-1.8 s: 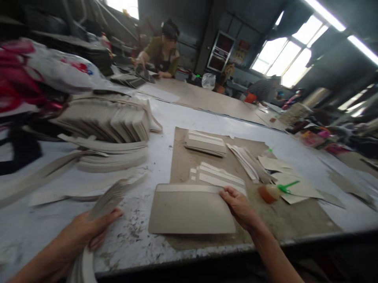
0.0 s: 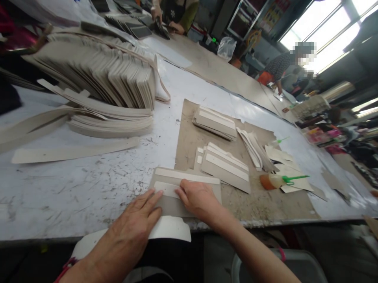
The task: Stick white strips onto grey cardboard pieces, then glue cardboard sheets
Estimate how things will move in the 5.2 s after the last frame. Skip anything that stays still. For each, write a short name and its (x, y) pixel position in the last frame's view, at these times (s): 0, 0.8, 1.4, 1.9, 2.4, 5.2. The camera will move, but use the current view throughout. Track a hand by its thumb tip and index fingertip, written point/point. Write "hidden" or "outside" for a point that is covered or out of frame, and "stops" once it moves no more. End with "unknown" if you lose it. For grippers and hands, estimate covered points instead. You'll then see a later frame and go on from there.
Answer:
bundle of white strips: (161, 229) (162, 230) (163, 229) (165, 224) (165, 222) hidden
right hand: (177, 190)/(181, 193) (176, 188)/(180, 189) (175, 188)/(178, 190) (175, 189)/(177, 191) (175, 188)/(177, 190) (213, 191)/(213, 190)

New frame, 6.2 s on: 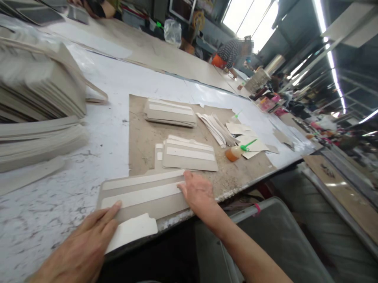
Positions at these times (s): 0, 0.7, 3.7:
bundle of white strips: (126, 233) (130, 230) outside
left hand: (100, 238)/(117, 226) (93, 241)/(118, 230) outside
right hand: (180, 184)/(183, 175) (125, 196)/(127, 167) outside

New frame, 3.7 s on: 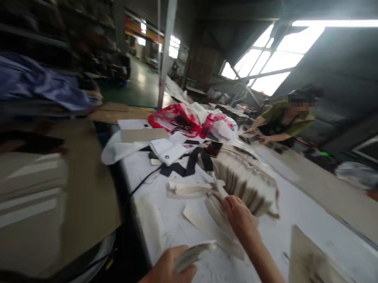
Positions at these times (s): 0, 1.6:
bundle of white strips: (192, 255) outside
left hand: (197, 270)/(192, 272) outside
right hand: (226, 201)/(224, 205) (37, 271)/(52, 259)

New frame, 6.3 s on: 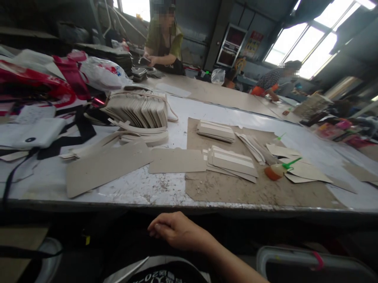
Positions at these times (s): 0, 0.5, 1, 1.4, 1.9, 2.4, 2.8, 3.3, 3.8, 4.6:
bundle of white strips: hidden hidden (144, 190) (144, 185) (145, 179) (153, 176) (139, 175) (127, 173) (113, 172) (125, 192)
grey cardboard sheet: hidden (148, 218) (174, 209) (175, 208) (176, 196) (180, 192) (179, 187) stops
curved white strip: hidden hidden hidden hidden hidden hidden hidden (125, 125) (123, 117) (151, 170)
right hand: (156, 227)/(146, 233) (204, 192)/(200, 202) (198, 172)/(197, 172) (185, 170)/(185, 165) (194, 165)/(192, 161) (209, 179)/(207, 180) (166, 147)/(163, 148) (133, 130)/(135, 131) (134, 116)/(134, 120) (161, 161)/(157, 166)

